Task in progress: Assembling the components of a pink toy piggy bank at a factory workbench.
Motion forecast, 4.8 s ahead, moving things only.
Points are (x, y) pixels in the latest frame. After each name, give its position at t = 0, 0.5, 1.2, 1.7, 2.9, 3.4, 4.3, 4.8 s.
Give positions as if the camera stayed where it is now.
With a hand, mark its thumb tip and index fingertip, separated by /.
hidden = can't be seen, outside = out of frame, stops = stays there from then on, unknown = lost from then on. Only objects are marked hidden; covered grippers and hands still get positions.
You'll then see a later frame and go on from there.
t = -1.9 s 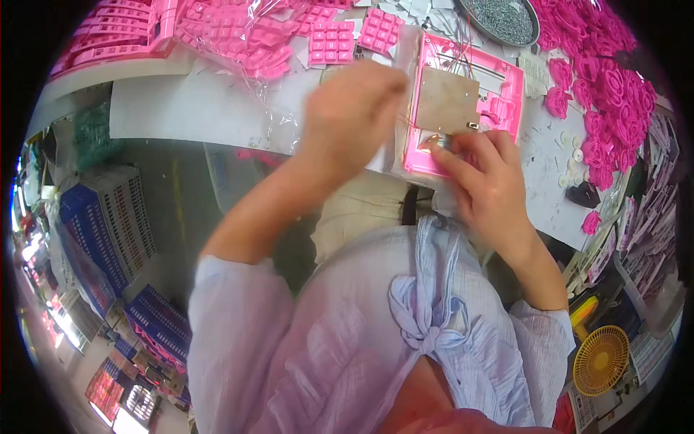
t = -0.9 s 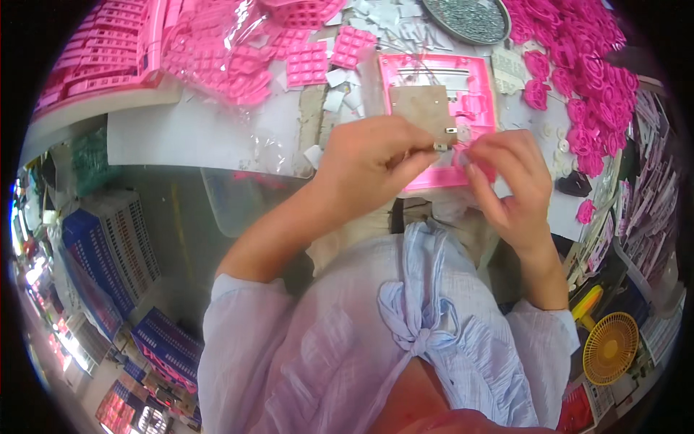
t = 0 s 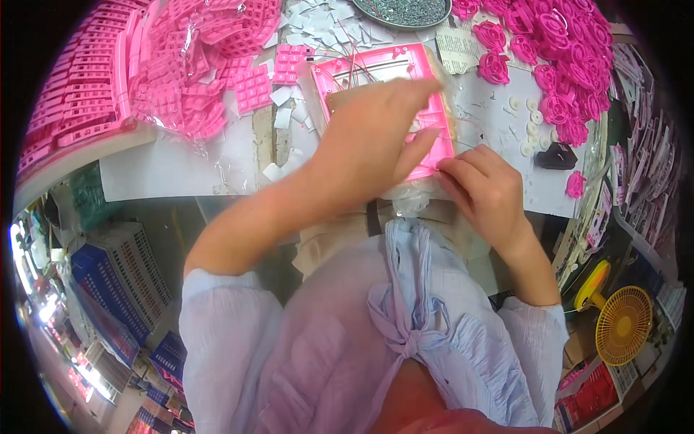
left hand: (429, 139)/(438, 113) (402, 186)/(404, 177) (387, 191)/(426, 177) (377, 120)/(383, 102) (381, 87)/(389, 78) (376, 74)/(376, 64) (393, 93)/(391, 88) (387, 80)/(383, 70)
right hand: (444, 177)/(448, 168) (449, 176)/(450, 167) (460, 211)/(437, 173) (373, 67)/(389, 63) (404, 49)/(381, 30) (410, 83)/(404, 66) (415, 119)/(418, 109) (421, 98)/(421, 90)

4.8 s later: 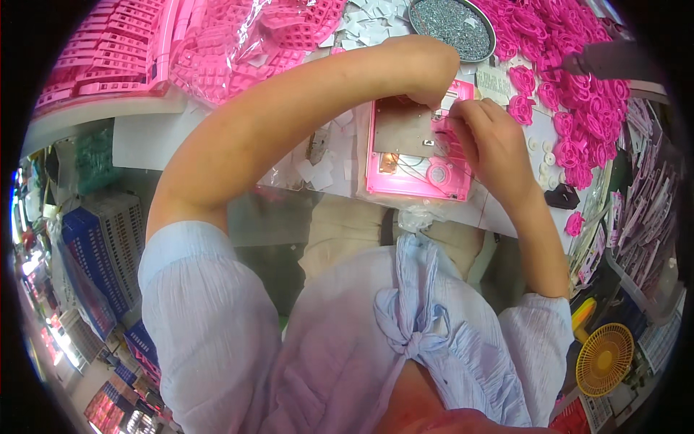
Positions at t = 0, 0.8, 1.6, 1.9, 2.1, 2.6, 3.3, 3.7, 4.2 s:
black and gray plastic slot mechanism: hidden hidden hidden hidden hidden hidden (472, 6) (427, 121) (423, 132)
small wired contact switch: (439, 114) (438, 113) (439, 101) (404, 59) (415, 73) (423, 106) (401, 91) (418, 101) hidden
left hand: (426, 103)/(423, 93) (429, 98)/(424, 94) (374, 55)/(351, 65) (398, 66)/(391, 57) (411, 80)/(407, 73) (410, 110)/(412, 100) (387, 101)/(386, 91) (402, 106)/(400, 95) (398, 111)/(405, 107)
right hand: (455, 126)/(457, 119) (458, 137)/(443, 123) (463, 111)/(449, 97) (420, 67)/(419, 59) (423, 75)/(425, 68) (450, 69)/(439, 54) (471, 27)/outside (432, 142)/(432, 87) (438, 150)/(428, 112)

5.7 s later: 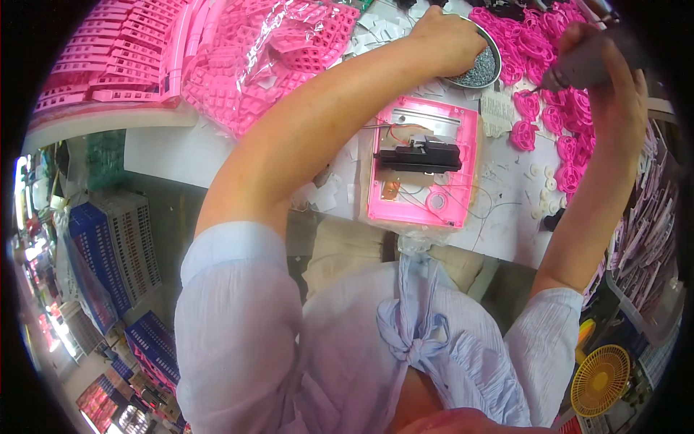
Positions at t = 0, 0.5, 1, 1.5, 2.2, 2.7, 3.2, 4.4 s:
black and gray plastic slot mechanism: (420, 158) (420, 158) (427, 156) (435, 154) (423, 161) (419, 163) (431, 161) (417, 113)
dark gray electric screwdriver: (593, 62) (593, 63) (620, 197) (596, 235) (573, 183) (553, 219) (622, 96) (622, 96)
left hand: (464, 55)/(468, 56) (475, 51)/(471, 50) (449, 158)/(446, 151) (424, 181)/(427, 173) (410, 182)/(406, 145) (410, 183)/(404, 149) (405, 180)/(407, 149) (402, 145)/(404, 109)
right hand: (608, 47)/(588, 24) (584, 40)/(581, 11) (603, 184)/(615, 134) (531, 252)/(553, 186) (454, 161)/(482, 122) (421, 184)/(446, 158) (444, 184)/(447, 92) (485, 157)/(477, 120)

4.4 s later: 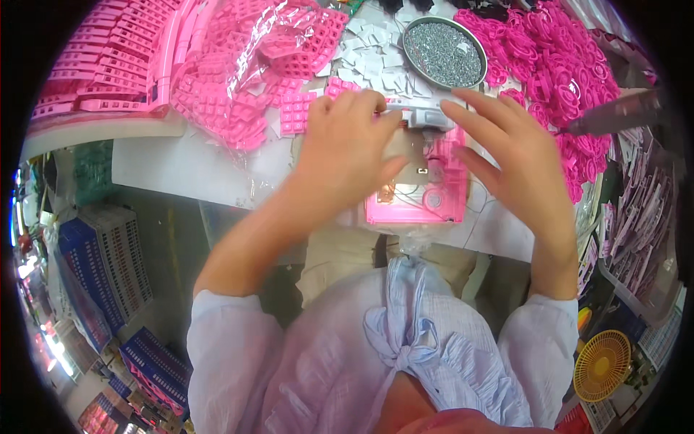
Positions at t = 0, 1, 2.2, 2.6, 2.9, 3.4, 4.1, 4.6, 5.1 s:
pink piggy bank panel with circuit board and wires: (418, 165) (418, 165) (416, 159) (246, 263) hidden hidden hidden hidden hidden
dark gray electric screwdriver: (620, 114) (615, 202) (627, 89) stops
magenta round dial knob: (518, 137) (518, 137) (518, 137) (488, 157) (440, 170) (439, 175) stops
pink piggy bank panel with empty keypad grid: hidden hidden hidden hidden hidden (179, 18) (429, 130) (372, 116) (383, 118)
left hand: (400, 148)/(402, 111) (436, 175)/(445, 167) (398, 131)/(414, 100) (247, 257)/(253, 224) (422, 224)/(429, 185) (196, 14)/(163, 13) (327, 177)/(279, 94) (334, 120)/(286, 47) (346, 120)/(344, 75)
right hand: (484, 159)/(476, 122) (586, 200)/(585, 147) (520, 77)/(524, 43) (497, 153)/(500, 146) (448, 164)/(456, 158) (453, 166)/(456, 157) (489, 155)/(438, 102) (561, 191)/(567, 178) (583, 243)/(585, 236)

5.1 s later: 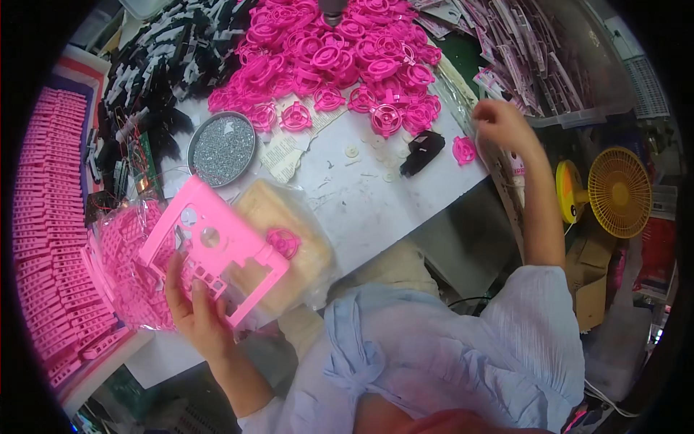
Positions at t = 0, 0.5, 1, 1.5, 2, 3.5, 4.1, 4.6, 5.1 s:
pink piggy bank panel with empty keypad grid: (215, 254) (216, 259) (215, 258) (229, 257) (263, 246) (241, 253) (223, 257) (217, 236) (231, 241)
Hello Kitty printed faceplate: hidden hidden hidden (478, 55) (252, 258) (237, 274) (225, 272) (219, 251) (234, 253)
magenta round dial knob: (464, 151) (464, 141) (450, 137) stops
left hand: (196, 281)/(174, 256) (204, 289)/(179, 266) (203, 292)/(179, 267) (206, 288)/(193, 263) (180, 263)/(231, 224) (235, 269)/(174, 255) (173, 273)/(173, 258) (163, 275)/(169, 258) (176, 260)/(181, 244)
right hand: (479, 126)/(476, 118) (466, 154)/(462, 128) (466, 126)/(464, 111) (493, 76)/(486, 59) (326, 254)/(291, 262) (256, 278)/(230, 241) (261, 274)/(228, 237) (287, 252)/(263, 223) (303, 257)/(279, 232)

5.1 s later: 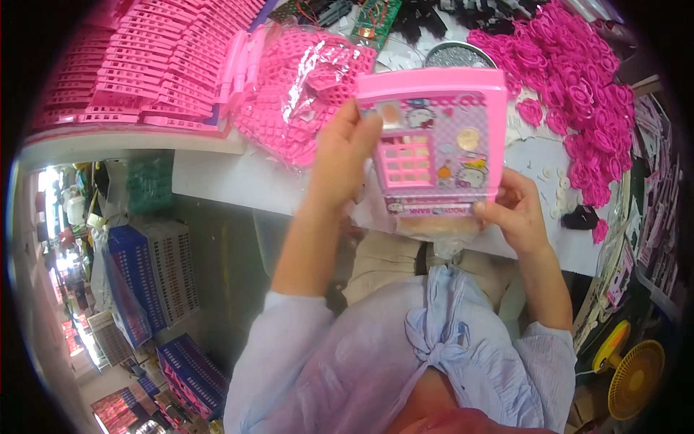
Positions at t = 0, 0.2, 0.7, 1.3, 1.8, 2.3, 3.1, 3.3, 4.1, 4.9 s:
dark gray electric screwdriver: (633, 61) (633, 61) (633, 61) (633, 61) (633, 61) (633, 61) (633, 61) (633, 61) hidden (520, 153)
pink piggy bank panel with empty keypad grid: (434, 143) (451, 115) (439, 175) (440, 171) (441, 170) (440, 167) (442, 172) stops
Hello Kitty printed faceplate: (432, 154) (445, 136) hidden hidden hidden hidden hidden hidden hidden hidden
small white plastic disc: hidden hidden hidden hidden hidden (463, 223) hidden hidden (459, 184) (459, 184)
left hand: (376, 110)/(389, 103) (393, 136)/(398, 106) (398, 211)/(420, 190) (437, 229)/(450, 197) (437, 229)/(452, 197) (456, 222)/(454, 232) (437, 215)/(442, 194) (438, 215)/(442, 195) (473, 72)/(466, 75) (457, 205)/(459, 198)
right hand: (477, 209)/(470, 173) (487, 160)/(480, 131) (481, 191)/(473, 160) (536, 102)/(535, 89) (548, 172)/(546, 160) (468, 232)/(471, 217) (466, 179)/(468, 174) (465, 180)/(470, 176) unknown

